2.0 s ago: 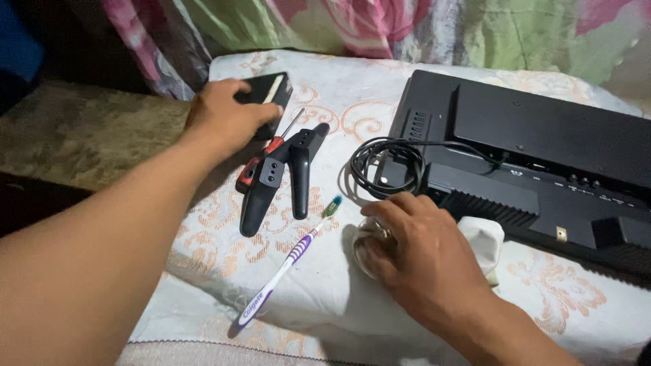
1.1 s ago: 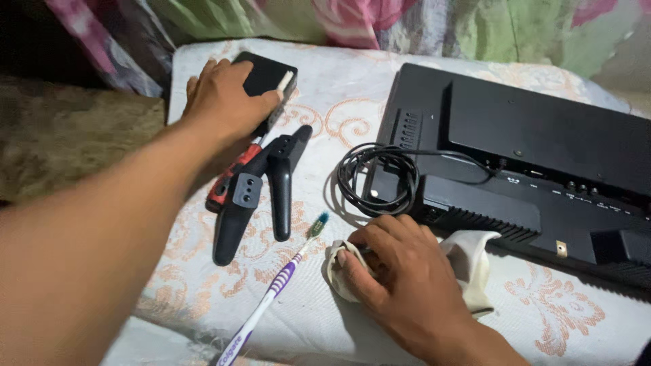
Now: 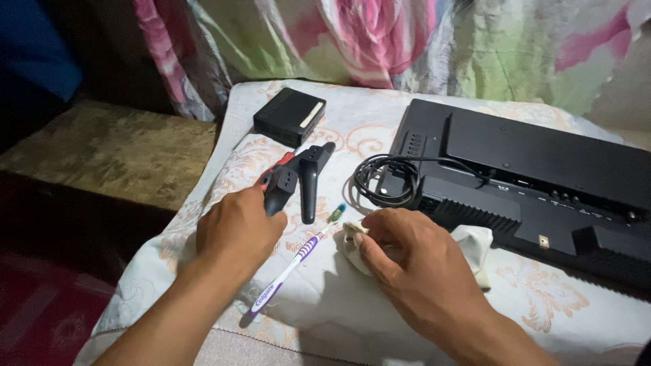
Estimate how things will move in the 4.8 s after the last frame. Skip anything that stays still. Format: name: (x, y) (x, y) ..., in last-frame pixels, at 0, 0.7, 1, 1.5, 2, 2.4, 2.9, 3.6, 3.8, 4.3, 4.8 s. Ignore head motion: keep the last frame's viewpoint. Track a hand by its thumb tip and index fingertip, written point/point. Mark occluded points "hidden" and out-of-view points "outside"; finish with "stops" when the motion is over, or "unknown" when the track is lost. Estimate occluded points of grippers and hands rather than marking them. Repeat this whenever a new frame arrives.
red-handled screwdriver: (285, 160) (285, 160) (285, 160) (266, 156) (266, 148) (274, 157) stops
black V-shaped TV stand leg: (282, 185) (380, 176) (369, 183) (365, 185) (351, 199) (342, 207) (351, 209) (405, 202) (414, 200) (462, 190) (383, 247)
stained white rag: (422, 254) (402, 261) (402, 261) (402, 261) (402, 261) (402, 261) (402, 261) (382, 290) (398, 298) (366, 203) (283, 194)
left hand: (278, 217)/(262, 215) (363, 224)/(356, 223) (272, 191)/(262, 186) (245, 169)/(240, 171) (240, 165)/(233, 158) (280, 206)/(265, 201) (267, 206)/(267, 206) (353, 265)/(355, 269) (376, 299)/(385, 295) (330, 190)/(338, 196) (258, 204)/(258, 212)
right hand: (366, 243)/(369, 243) (359, 191)/(360, 204) (349, 200)/(358, 200) (343, 204)/(352, 207) (333, 223)/(339, 218) (324, 235)/(334, 232) (339, 239)/(336, 230) (389, 237)/(386, 209) (398, 234)/(399, 217) (436, 219)/(441, 190) (375, 279)/(375, 249)

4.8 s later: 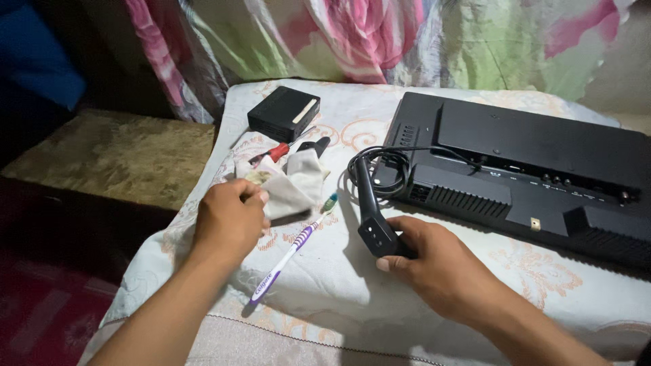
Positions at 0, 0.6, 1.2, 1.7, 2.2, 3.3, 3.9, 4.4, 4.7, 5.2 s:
black V-shaped TV stand leg: (377, 232) (370, 235) (387, 227) (389, 225) (389, 225) (391, 229) (402, 225) (436, 170) (428, 172) (442, 166)
black flat-screen TV with cord: (521, 170) (521, 170) (521, 170) (521, 170) (521, 170) (518, 169) (529, 156) stops
small black screw: hidden hidden (340, 233) (343, 218) stops
small black screw: hidden hidden (338, 238) (345, 224) stops
left hand: (263, 197)/(263, 205) (281, 176)/(277, 179) (316, 246)/(320, 247) (308, 200)/(314, 199) (339, 202)/(342, 206) (379, 255)/(409, 223) (392, 235)/(396, 217) (445, 174)/(419, 162) (412, 156)/(418, 161) (440, 170)/(437, 176)
right hand: (371, 261)/(371, 236) (375, 261)/(386, 241) (420, 229)/(429, 236) (456, 203)/(461, 201) (448, 221)/(476, 183) (459, 197)/(475, 170) (477, 169)/(485, 154) (481, 159)/(488, 145) (482, 165)/(492, 148) (479, 164)/(493, 147)

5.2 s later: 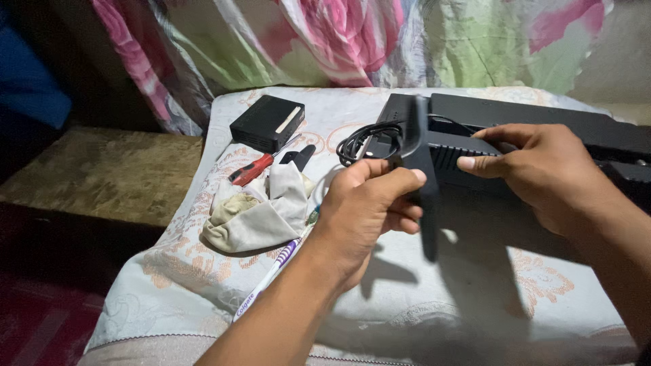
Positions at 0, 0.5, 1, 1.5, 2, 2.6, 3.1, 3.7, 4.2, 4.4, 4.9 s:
black V-shaped TV stand leg: (419, 168) (380, 168) (389, 169) (393, 177) (406, 191) (406, 173) (398, 192) (392, 197) (390, 191) (400, 175) (442, 182)
black flat-screen TV with cord: (519, 145) (519, 144) (517, 145) (518, 145) (517, 145) (513, 154) (511, 168) (504, 171) (502, 178) stops
left hand: (414, 174)/(414, 180) (419, 169)/(395, 194) (416, 189)/(410, 191) (407, 186)/(391, 193) (404, 162)/(406, 187) (377, 184)/(400, 178) (371, 197)/(431, 205) (374, 194)/(418, 212) (374, 185)/(403, 210) (358, 186)/(407, 236) (327, 231)/(309, 230)
right hand: (461, 163)/(476, 144) (460, 163)/(464, 149) (456, 167)/(469, 152) (457, 164)/(467, 146) (461, 165)/(473, 149) (456, 175)/(465, 151) (443, 194)/(457, 170) (436, 213)/(451, 182) (404, 198)/(391, 175) (419, 170)/(396, 172) (463, 143)/(435, 177)

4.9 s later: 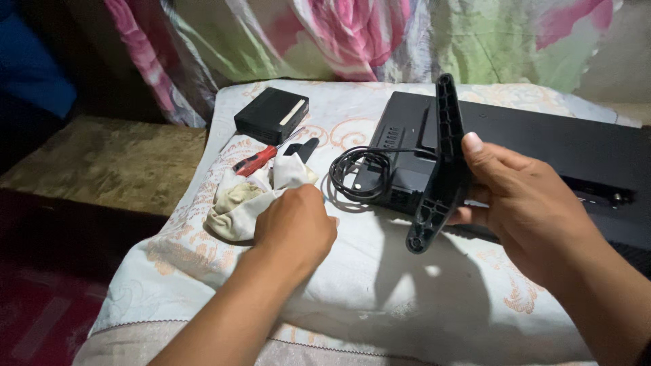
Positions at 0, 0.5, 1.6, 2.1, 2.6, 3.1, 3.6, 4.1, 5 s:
black V-shaped TV stand leg: (448, 175) (471, 177) (441, 180) (425, 177) (410, 183) (417, 190) (397, 211) (376, 206) (370, 189)
black flat-screen TV with cord: (511, 173) (511, 173) (511, 173) (511, 173) (511, 173) (511, 173) (511, 173) (498, 169) (490, 167)
left hand: (332, 220)/(314, 219) (331, 221)/(322, 221) (428, 189)/(431, 184) (413, 204)/(412, 207) (416, 215)/(406, 212) (404, 192)/(392, 203) (397, 216)/(390, 221) (372, 208)/(374, 207) (365, 193)/(361, 192)
right hand: (470, 136)/(440, 169) (506, 149)/(465, 177) (465, 150)/(429, 180) (451, 170)/(427, 201) (425, 175)/(403, 199) (432, 166)/(413, 189) (405, 179)/(390, 202) (430, 222)/(447, 182) (416, 191)/(436, 165)

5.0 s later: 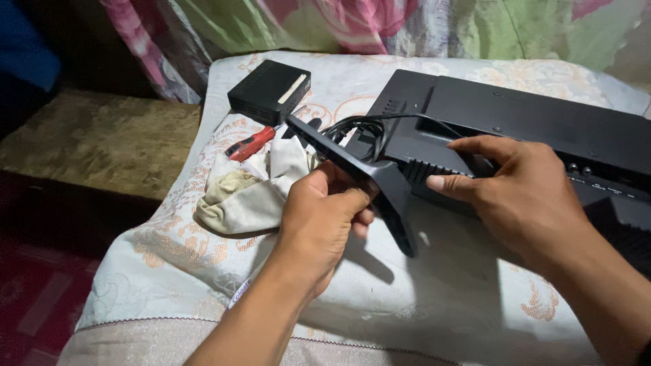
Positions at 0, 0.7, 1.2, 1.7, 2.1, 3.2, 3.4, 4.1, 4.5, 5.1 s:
black V-shaped TV stand leg: (379, 182) (365, 176) (369, 163) (365, 164) (366, 163) (367, 153) (368, 161) (368, 158) (368, 159) (370, 164)
left hand: (375, 187)/(370, 185) (361, 184)/(370, 165) (362, 173)/(371, 170) (360, 168)/(366, 167) (359, 168)/(365, 167) (365, 167)/(364, 155) (358, 179)/(345, 172) (370, 180)/(369, 196) (371, 181)/(368, 196) (291, 138)/(276, 156)
right hand: (432, 185)/(455, 154) (432, 181)/(457, 151) (425, 178)/(452, 146) (420, 176)/(448, 142) (417, 178)/(446, 146) (419, 178)/(449, 145) (419, 183)/(453, 149) (415, 183)/(437, 146) (417, 185)/(439, 150) (418, 185)/(438, 153)

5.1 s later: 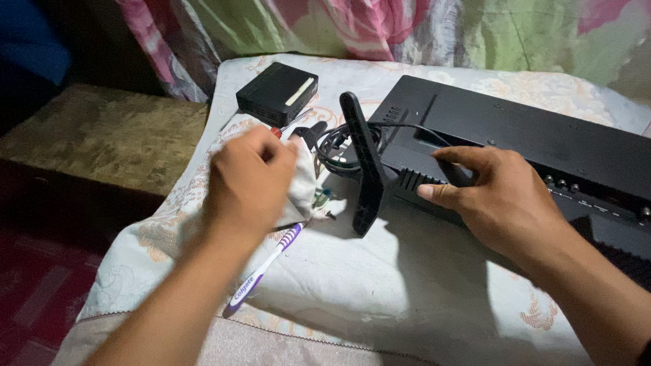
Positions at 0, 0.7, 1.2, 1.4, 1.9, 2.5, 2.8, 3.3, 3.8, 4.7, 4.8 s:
red-handled screwdriver: (276, 132) (267, 147) (227, 138) (210, 195) (200, 322) (155, 363) (173, 353) (178, 353) (199, 345) (201, 343) (207, 338)
black flat-screen TV with cord: (514, 172) (509, 172) (514, 180) (511, 189) (506, 186) (497, 181) (499, 178) (495, 177) stops
left hand: (298, 146)/(282, 163) (274, 149)/(245, 159) (237, 143)/(215, 151) (209, 196)/(218, 209) (253, 294)/(274, 265) (255, 310)/(287, 286) (261, 320)/(289, 282) (263, 322)/(281, 269) (275, 323)/(295, 286) (278, 322)/(296, 283) (282, 318)/(301, 277)
right hand: (421, 196)/(441, 165) (417, 195)/(438, 158) (422, 199)/(446, 167) (423, 202)/(447, 167) (427, 194)/(447, 156) (417, 192)/(438, 153) (418, 189)/(439, 150) (420, 187)/(438, 149) (419, 192)/(438, 152) stops

